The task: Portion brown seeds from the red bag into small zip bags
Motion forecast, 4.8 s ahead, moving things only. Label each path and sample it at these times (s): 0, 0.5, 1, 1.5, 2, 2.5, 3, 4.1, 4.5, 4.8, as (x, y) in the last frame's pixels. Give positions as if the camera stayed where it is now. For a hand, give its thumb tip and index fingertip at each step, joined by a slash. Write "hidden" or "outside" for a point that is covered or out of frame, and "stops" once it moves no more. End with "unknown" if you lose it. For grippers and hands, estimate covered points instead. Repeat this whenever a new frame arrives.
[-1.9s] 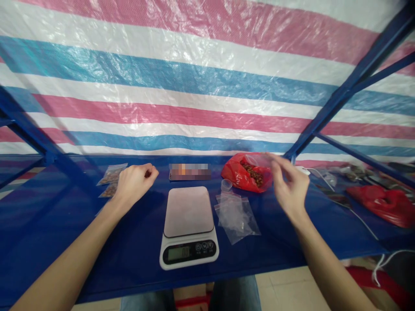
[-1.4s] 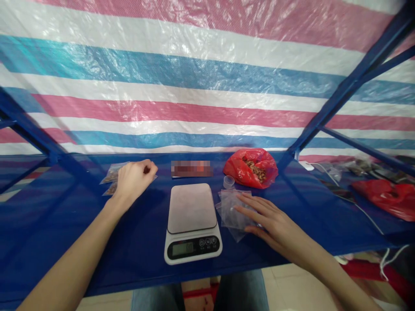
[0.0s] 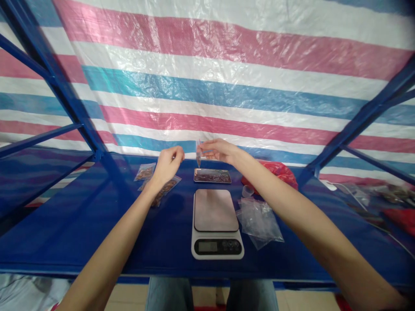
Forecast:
small zip bag of seeds: (199, 154) (218, 155) (219, 159) (219, 159) (219, 153) (215, 142) (221, 140) (283, 166) (284, 167) (282, 171)
left hand: (182, 148)/(182, 161) (229, 149)/(221, 158) (220, 157)/(219, 164) (219, 156)/(213, 163) (218, 152)/(212, 157) (213, 139)/(211, 145) (212, 136)/(211, 144) (187, 171)/(184, 177) stops
right hand: (197, 148)/(198, 148) (218, 145)/(221, 148) (216, 151)/(220, 156) (220, 154)/(221, 158) (221, 151)/(224, 147) (223, 137)/(220, 143) (223, 139)/(221, 141) (289, 165)/(289, 160) (289, 165)/(296, 162) (288, 165)/(291, 161)

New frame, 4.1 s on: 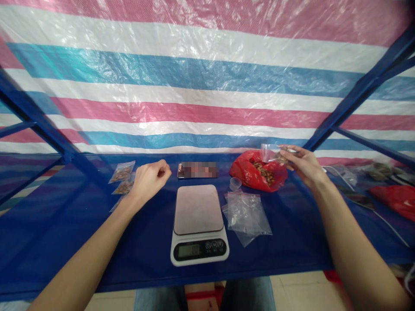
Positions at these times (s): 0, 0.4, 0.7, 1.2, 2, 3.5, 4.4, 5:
small zip bag of seeds: (272, 154) (273, 156) (271, 159) (265, 162) (263, 161) (265, 159) (265, 158) (265, 162)
right hand: (278, 152)/(279, 147) (278, 152)/(286, 149) (277, 152)/(281, 148) (266, 156)/(271, 143) (266, 153)/(269, 157) (271, 151)/(273, 155) (266, 152)/(270, 153) (262, 154)/(265, 157)

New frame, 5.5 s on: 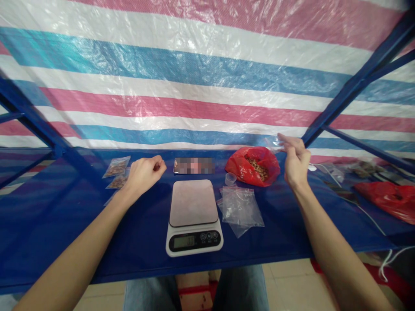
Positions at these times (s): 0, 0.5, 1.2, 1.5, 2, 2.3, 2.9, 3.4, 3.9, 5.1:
small zip bag of seeds: (275, 143) (237, 203) (236, 203) (233, 202) hidden hidden hidden hidden hidden hidden
small zip bag of seeds: hidden hidden (144, 179) (144, 179) (147, 178) (129, 191) (193, 134) (188, 146) (194, 147) (191, 150)
left hand: (161, 164)/(160, 169) (155, 159)/(153, 165) (146, 158)/(144, 165) (146, 165)/(148, 167) (149, 176)/(159, 173) (142, 156)/(147, 154) (201, 133)/(199, 125) (193, 145)/(195, 134) (202, 133)/(193, 147) (202, 140)/(197, 143)
right hand: (285, 143)/(277, 137) (255, 226)/(242, 206) (246, 246)/(233, 214) (249, 203)/(235, 196) (234, 161)/(227, 159) (244, 153)/(237, 153) (199, 126)/(209, 136) (198, 146)/(201, 145) (195, 141)/(198, 144) (190, 131)/(197, 138)

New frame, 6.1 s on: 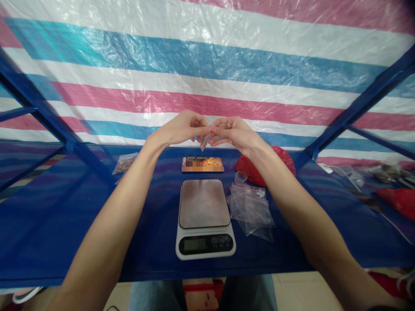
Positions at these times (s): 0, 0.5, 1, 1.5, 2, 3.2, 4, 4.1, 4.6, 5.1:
small zip bag of seeds: (205, 142) (210, 146) (208, 143) (210, 143) (212, 150) (216, 157) (237, 142) (259, 138) (283, 152) (280, 152)
left hand: (214, 133)/(208, 139) (216, 139)/(215, 145) (207, 141)/(207, 150) (208, 138)/(209, 148) (206, 146)/(197, 152) (209, 163)/(203, 171) (193, 145)/(181, 159) (187, 147)/(177, 160) (178, 164)/(171, 171) (177, 164)/(169, 172)
right hand: (205, 128)/(209, 133) (204, 127)/(211, 136) (203, 136)/(209, 139) (212, 137)/(213, 144) (215, 146)/(222, 149) (222, 160)/(226, 163) (246, 144)/(243, 147) (271, 140)/(265, 142) (292, 150)/(291, 147) (282, 144)/(283, 145)

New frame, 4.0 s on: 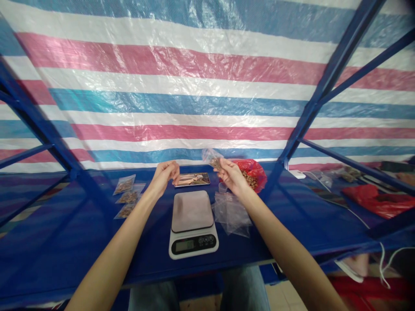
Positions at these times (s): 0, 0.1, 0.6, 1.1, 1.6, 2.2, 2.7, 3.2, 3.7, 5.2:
small zip bag of seeds: (213, 159) (229, 155) (253, 163) (249, 164) (248, 165) (238, 191) (227, 205) hidden hidden hidden
small zip bag of seeds: (128, 197) (128, 197) (128, 197) (128, 197) (128, 197) (128, 197) (128, 197) (128, 197) (131, 196) (193, 162)
left hand: (180, 164)/(172, 175) (175, 166)/(168, 177) (171, 181)/(165, 188) (170, 181)/(163, 188) (170, 181)/(163, 188) (167, 179)/(161, 186) (164, 177)/(159, 185) (127, 170)/(127, 181) (116, 170)/(121, 181) (201, 159)/(197, 165)
right hand: (219, 160)/(219, 162) (235, 155)/(235, 157) (257, 161)/(258, 159) (247, 157)/(252, 158) (246, 160)/(249, 163) (251, 202)/(240, 192) (229, 230)/(222, 208) (172, 199)/(166, 196) (133, 194)/(136, 188) (190, 158)/(194, 159)

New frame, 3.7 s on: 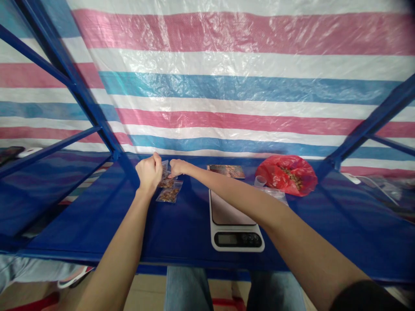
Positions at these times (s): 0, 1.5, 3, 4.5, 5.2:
small zip bag of seeds: (168, 181) (238, 154) (237, 156) (236, 148) (237, 135)
left hand: (156, 155)/(159, 166) (247, 151)/(240, 157) (236, 154)/(239, 159) (231, 145)/(226, 150) (229, 129)/(220, 138)
right hand: (169, 179)/(171, 173) (236, 149)/(236, 150) (234, 145)/(236, 152) (234, 145)/(238, 141) (242, 134)/(242, 135)

